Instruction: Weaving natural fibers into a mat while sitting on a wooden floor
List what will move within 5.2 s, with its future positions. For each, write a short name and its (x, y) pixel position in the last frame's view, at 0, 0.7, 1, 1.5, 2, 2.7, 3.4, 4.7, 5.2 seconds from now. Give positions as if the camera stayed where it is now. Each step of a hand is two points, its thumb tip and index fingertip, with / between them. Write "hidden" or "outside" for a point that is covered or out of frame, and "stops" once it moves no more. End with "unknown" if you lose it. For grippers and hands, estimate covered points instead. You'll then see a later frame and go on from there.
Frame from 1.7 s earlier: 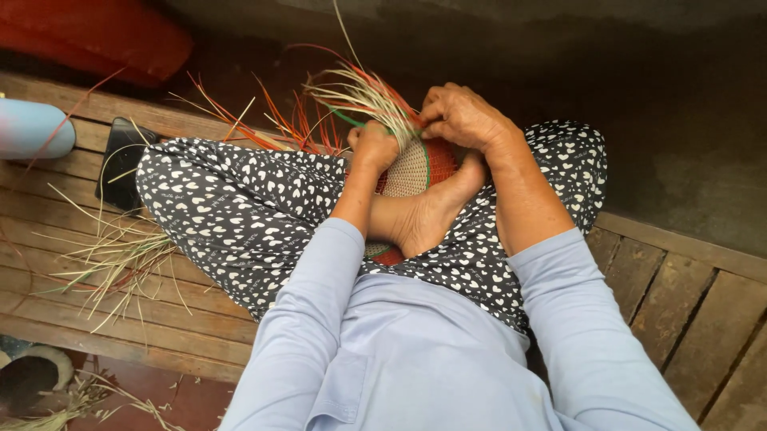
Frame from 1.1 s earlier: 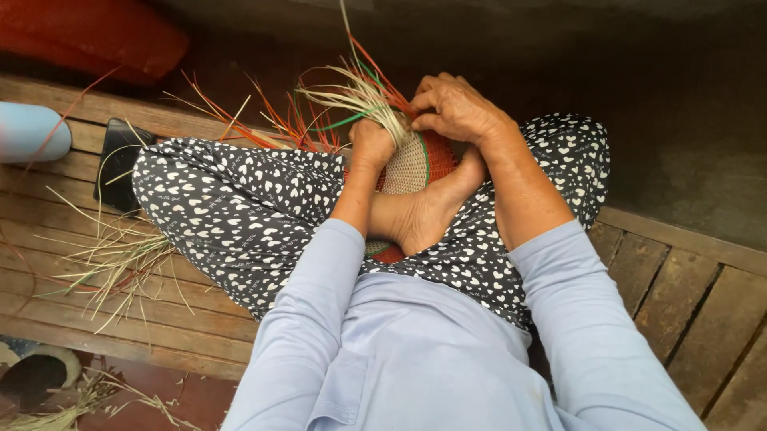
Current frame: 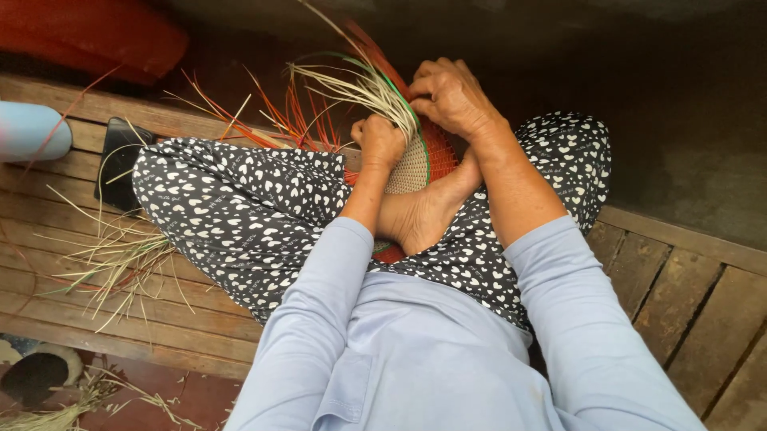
partly woven red and beige mat with loose fiber ends: (409, 153) (409, 154) (409, 155) (411, 153) (412, 154) (391, 139) (415, 159) (421, 151) (414, 149)
left hand: (404, 120)/(398, 138) (405, 114)/(399, 127) (413, 116)/(400, 131) (407, 114)/(396, 130) (400, 122)/(396, 131) (380, 79)/(366, 66) (344, 49)/(337, 41) (423, 100)/(420, 99) (403, 96)/(387, 84)
right hand: (412, 106)/(408, 101) (417, 113)/(413, 113) (419, 107)/(414, 103) (423, 116)/(420, 112) (405, 97)/(399, 92) (390, 173)/(401, 170) (459, 180)/(430, 180) (445, 104)/(436, 102) (411, 97)/(411, 97)

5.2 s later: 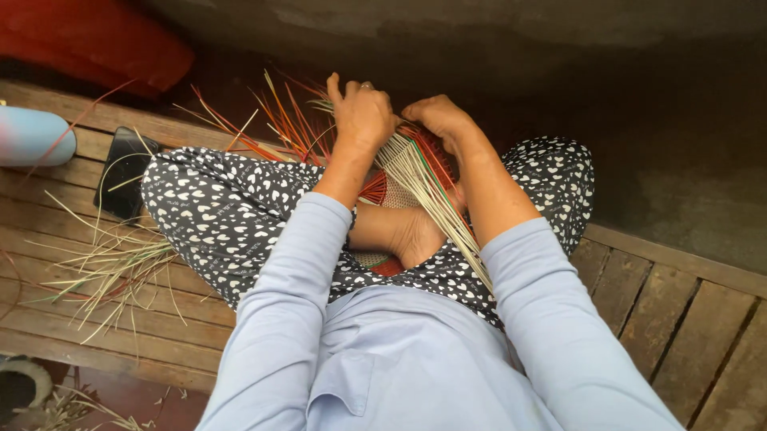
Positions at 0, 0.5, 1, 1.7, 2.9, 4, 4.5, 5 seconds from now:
partly woven red and beige mat with loose fiber ends: (407, 168) (422, 172) (424, 174) (419, 176) (418, 176) (419, 176) (420, 177) (402, 172)
left hand: (399, 117)/(383, 106) (413, 135)/(414, 123) (419, 132)/(415, 131) (406, 127)/(410, 136) (404, 127)/(404, 127) (402, 123)/(399, 130) (408, 104)/(410, 119) (378, 165)/(376, 168)
right hand: (406, 119)/(406, 119) (559, 59)/(560, 56) (410, 124)/(418, 121) (403, 108)/(408, 119) (407, 112)/(420, 120) (405, 116)/(424, 132) (492, 19)/(492, 18) (402, 119)/(407, 122)

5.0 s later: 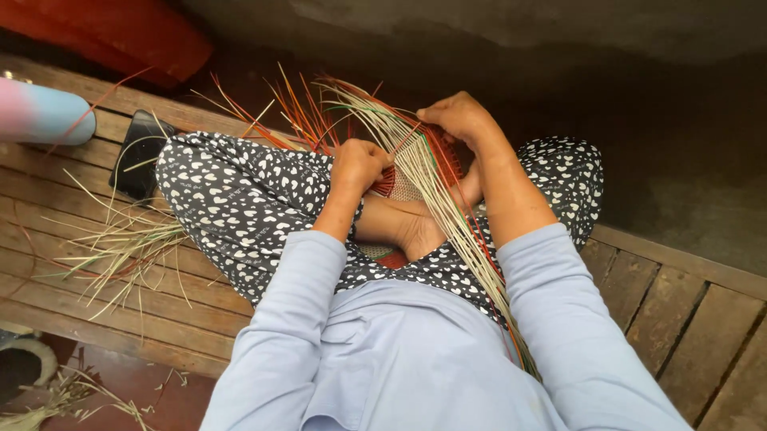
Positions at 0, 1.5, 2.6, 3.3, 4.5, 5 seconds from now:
partly woven red and beige mat with loose fiber ends: (415, 168) (416, 169) (400, 149) (403, 158) (396, 156) (406, 161)
bundle of spare pale straw fibers: (137, 242) (137, 242) hidden (106, 186) (124, 152) (124, 152)
left hand: (391, 159)/(390, 162) (374, 154)/(369, 154) (157, 117)/(148, 111) (224, 253)/(228, 255) (386, 142)/(388, 141) (393, 141)/(392, 143)
right hand: (417, 115)/(422, 118) (426, 120)/(424, 121) (425, 101)/(432, 119) (424, 123)/(425, 132) (356, 121)/(368, 122) (431, 135)/(418, 117)

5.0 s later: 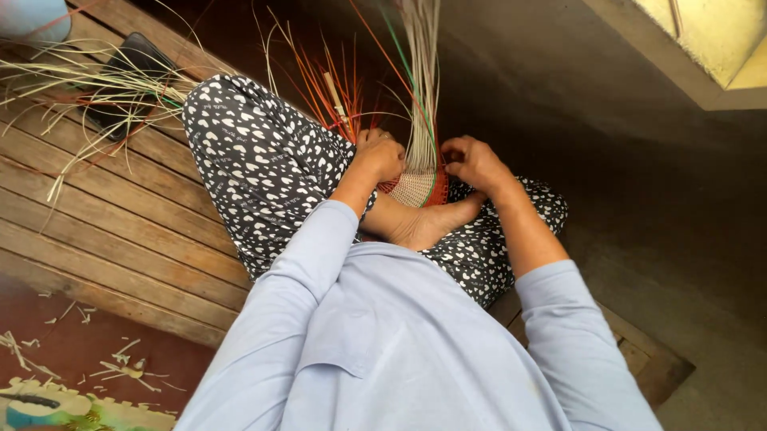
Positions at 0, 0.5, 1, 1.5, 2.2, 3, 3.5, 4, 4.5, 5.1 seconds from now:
left hand: (407, 161)/(403, 160) (403, 161)/(402, 158) (402, 161)/(399, 157) (401, 162)/(396, 154) (398, 153)/(396, 147) (398, 154)/(400, 149) (396, 147)/(395, 135) (405, 168)/(403, 158) (404, 161)/(400, 156) (399, 158)/(398, 150)
right hand: (447, 170)/(440, 150) (433, 179)/(429, 163) (426, 173)/(431, 171) (412, 174)/(421, 170) (404, 162)/(417, 166) (408, 170)/(414, 167) (402, 179)/(404, 171) (410, 159)/(415, 158) (407, 171)/(415, 167) (405, 169)/(412, 170)

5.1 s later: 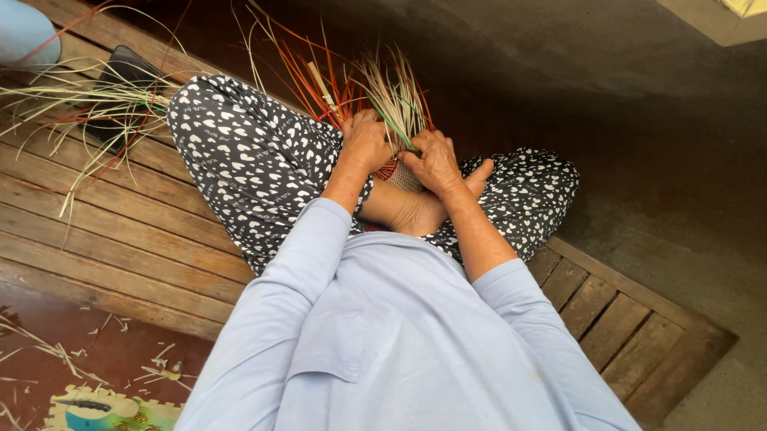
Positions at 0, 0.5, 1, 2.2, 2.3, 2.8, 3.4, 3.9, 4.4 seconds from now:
partly woven red and beige mat with loose fiber ends: (403, 171) (409, 171) (404, 172) (411, 169) (411, 171) (411, 171) (411, 170) (418, 167) (411, 169)
left hand: (395, 145)/(394, 137) (402, 155)/(399, 145) (401, 146)/(400, 137) (405, 148)/(397, 146) (402, 146)/(394, 146) (403, 146)/(396, 146) (400, 147)/(394, 150) (411, 152)/(403, 152) (403, 149)/(397, 151)
right hand: (400, 156)/(408, 156) (405, 148)/(413, 148) (404, 173)/(420, 171) (411, 152)/(425, 152) (411, 159)/(425, 159) (412, 164)/(423, 166) (413, 151)/(424, 152) (411, 136)/(426, 137) (417, 165)/(425, 164)

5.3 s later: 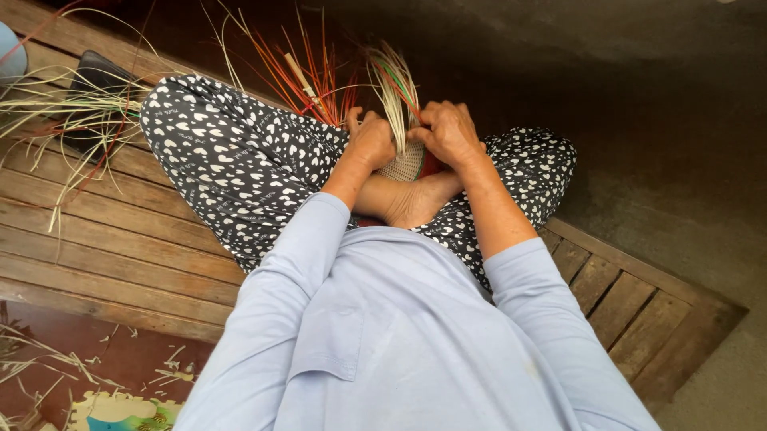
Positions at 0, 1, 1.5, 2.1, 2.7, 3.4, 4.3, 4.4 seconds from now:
right hand: (406, 135)/(422, 134) (410, 130)/(420, 131) (414, 139)/(421, 138) (418, 145)/(424, 143) (419, 148)/(429, 145) (417, 135)/(421, 132) (416, 146)/(421, 142) (418, 152)/(421, 147)

